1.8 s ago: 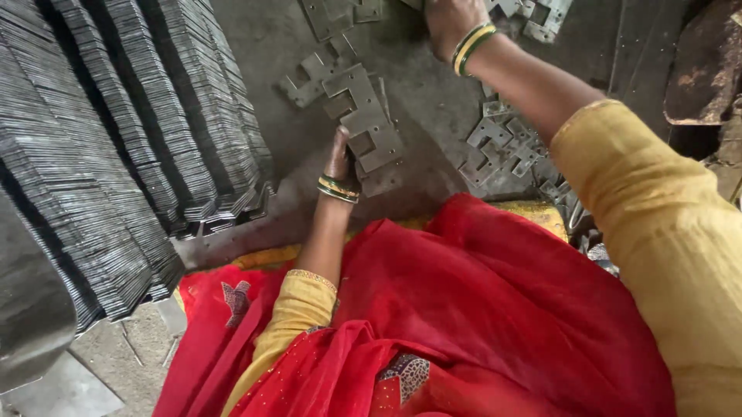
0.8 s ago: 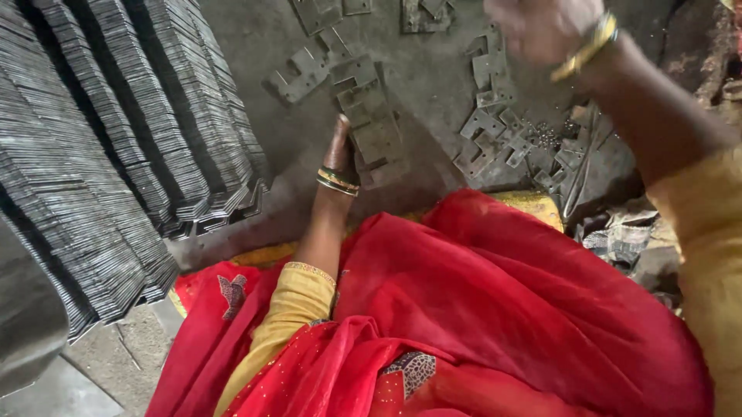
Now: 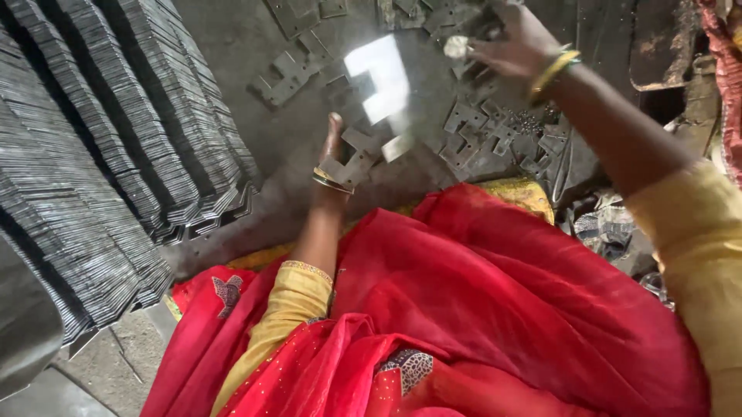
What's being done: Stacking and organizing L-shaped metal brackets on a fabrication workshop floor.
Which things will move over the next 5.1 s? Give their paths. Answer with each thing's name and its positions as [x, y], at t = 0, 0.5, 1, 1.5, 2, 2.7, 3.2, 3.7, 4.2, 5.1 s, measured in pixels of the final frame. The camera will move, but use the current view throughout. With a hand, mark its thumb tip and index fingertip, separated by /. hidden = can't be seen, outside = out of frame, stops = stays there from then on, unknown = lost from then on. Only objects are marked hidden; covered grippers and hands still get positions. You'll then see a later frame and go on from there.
stack of notched metal brackets: [365, 133] [362, 121] [367, 137] [362, 140] [357, 133] [109, 84] [72, 189] [32, 210] [56, 188] [29, 203]
left hand: [331, 116]/[366, 108] [330, 120]/[362, 109] [332, 140]/[369, 135] [326, 141]/[360, 134] [329, 143]/[358, 131] [84, 122]/[116, 81] [93, 231]/[33, 204] outside outside outside
right hand: [469, 50]/[478, 14] [500, 57]/[503, 35] unknown

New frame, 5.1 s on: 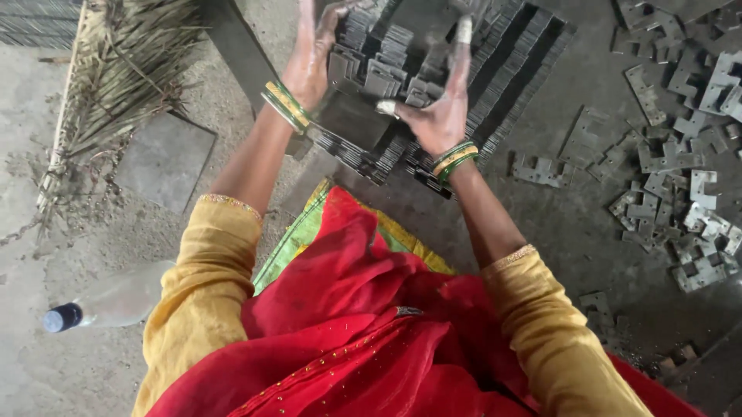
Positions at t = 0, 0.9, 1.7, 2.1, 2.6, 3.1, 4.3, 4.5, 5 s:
stack of notched metal brackets: [388, 58] [405, 35] [436, 20] [424, 19] hidden hidden hidden hidden hidden
left hand: [313, 3]/outside outside outside unknown
right hand: [379, 110]/[460, 28] [399, 83]/[480, 37] [439, 72]/[510, 16] [601, 192]/[634, 150] [676, 324]/[723, 330] [675, 396]/[694, 403] unknown

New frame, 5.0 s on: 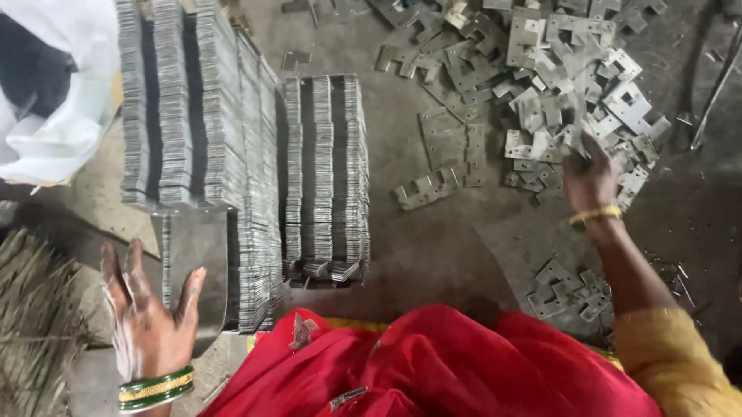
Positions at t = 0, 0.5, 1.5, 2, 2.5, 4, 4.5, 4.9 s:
thin metal rod: [577, 110] [371, 17] [615, 86] [574, 116] hidden hidden hidden hidden
bunch of small shiny hinge plates: [560, 290] [560, 290] [560, 290] [560, 290] [560, 290] [485, 193] [479, 187] [509, 174]
bunch of small dark hinge plates: hidden hidden [638, 257] [638, 257] [638, 257] [673, 246] [672, 235] [729, 246]
left hand: [200, 274]/[129, 241] [197, 288]/[128, 260] [201, 274]/[137, 248] [165, 268]/[117, 256] [440, 276]/[444, 231] [484, 210]/[475, 193] [472, 199]/[461, 184] [501, 188]/[487, 173]
right hand: [568, 153]/[578, 132] [374, 41]/[376, 22] [605, 102]/[621, 89] [568, 144]/[583, 128] unknown

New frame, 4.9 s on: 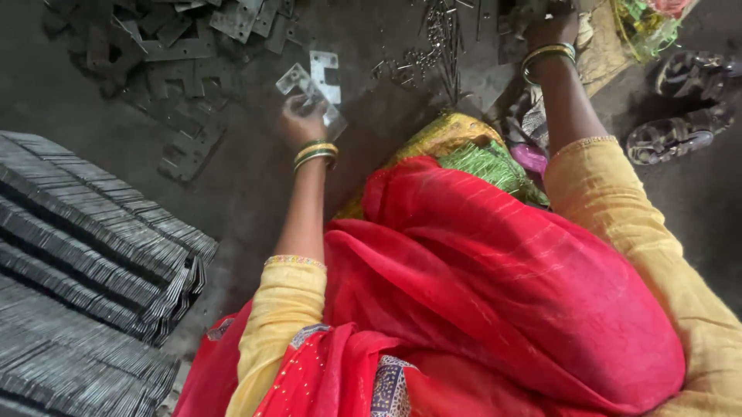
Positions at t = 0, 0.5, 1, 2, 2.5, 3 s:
bunch of small shiny hinge plates: [315, 88] [367, 50] [354, 55] hidden hidden hidden
bunch of small dark hinge plates: [524, 25] [497, 7] [419, 37] hidden hidden hidden
left hand: [326, 103]/[302, 98] [372, 68]/[356, 67] [364, 71]/[355, 65] [346, 72]/[334, 79] unknown
right hand: [535, 19]/[539, 6] [490, 24]/[491, 9] [415, 71]/[421, 49] [416, 84]/[406, 54] [370, 67]/[370, 48] [352, 68]/[348, 55]

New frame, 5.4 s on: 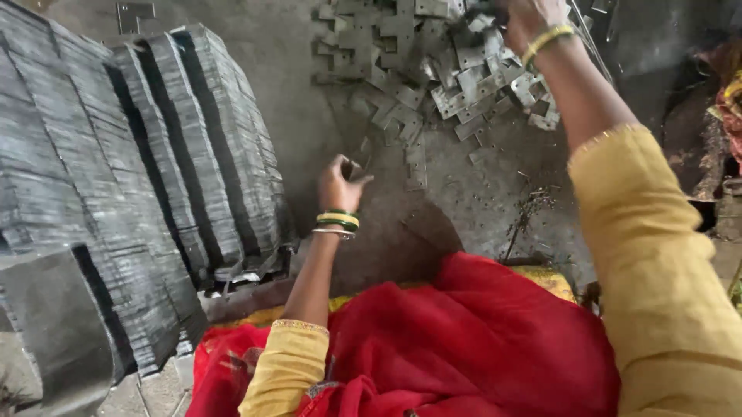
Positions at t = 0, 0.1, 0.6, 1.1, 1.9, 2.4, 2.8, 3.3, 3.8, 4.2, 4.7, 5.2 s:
stack of notched metal plates: [354, 168] [365, 164] [384, 150] [440, 179] [406, 175] [403, 177] [406, 176] [397, 174] [396, 173] [406, 184] [400, 183] [408, 184]
left hand: [369, 176]/[351, 164] [369, 167]/[355, 163] [375, 154]/[373, 147] [446, 177]/[449, 170] [398, 174]/[404, 161] [398, 169]/[404, 155] [396, 159]/[417, 158] [378, 157]/[401, 152] [376, 159]/[402, 151] [375, 157]/[422, 159] [377, 157]/[412, 164] [392, 162]/[419, 165]
right hand: [512, 22]/[504, 9] [510, 53]/[502, 36] [507, 108]/[498, 91] [481, 173]/[477, 150] [499, 137]/[487, 118] [545, 160]/[551, 158] [482, 177]/[469, 160] [472, 165]/[454, 146] [504, 120]/[493, 86] [461, 132]/[463, 102] [476, 137]/[469, 109] [492, 83]/[490, 78]

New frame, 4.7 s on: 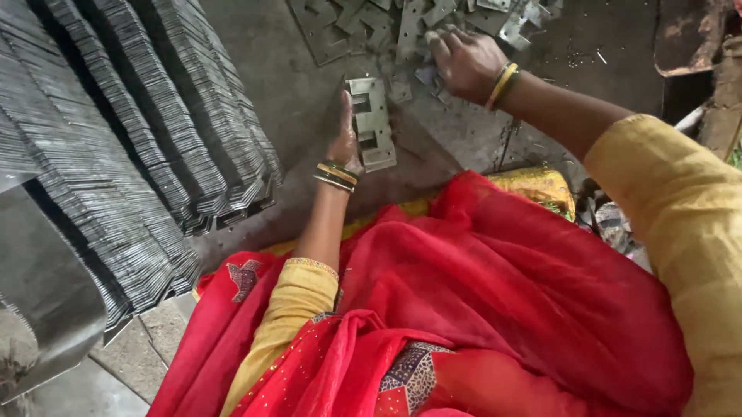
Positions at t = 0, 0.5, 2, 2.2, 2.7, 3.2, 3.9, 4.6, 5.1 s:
stack of notched metal plates: [371, 123] [378, 121] [393, 108] [391, 98] [356, 133] [350, 121] [356, 117] [369, 119] [391, 116]
left hand: [342, 95]/[382, 102] [357, 95]/[389, 101] [389, 110]/[378, 96] [400, 103]/[368, 80] [356, 115]/[361, 117] [322, 91]/[357, 102] [330, 88]/[364, 96] [360, 95]/[369, 101] [401, 115]/[398, 104]
right hand: [446, 64]/[435, 33] [465, 17]/[462, 12] [469, 82]/[462, 79] [436, 113]/[432, 83] unknown

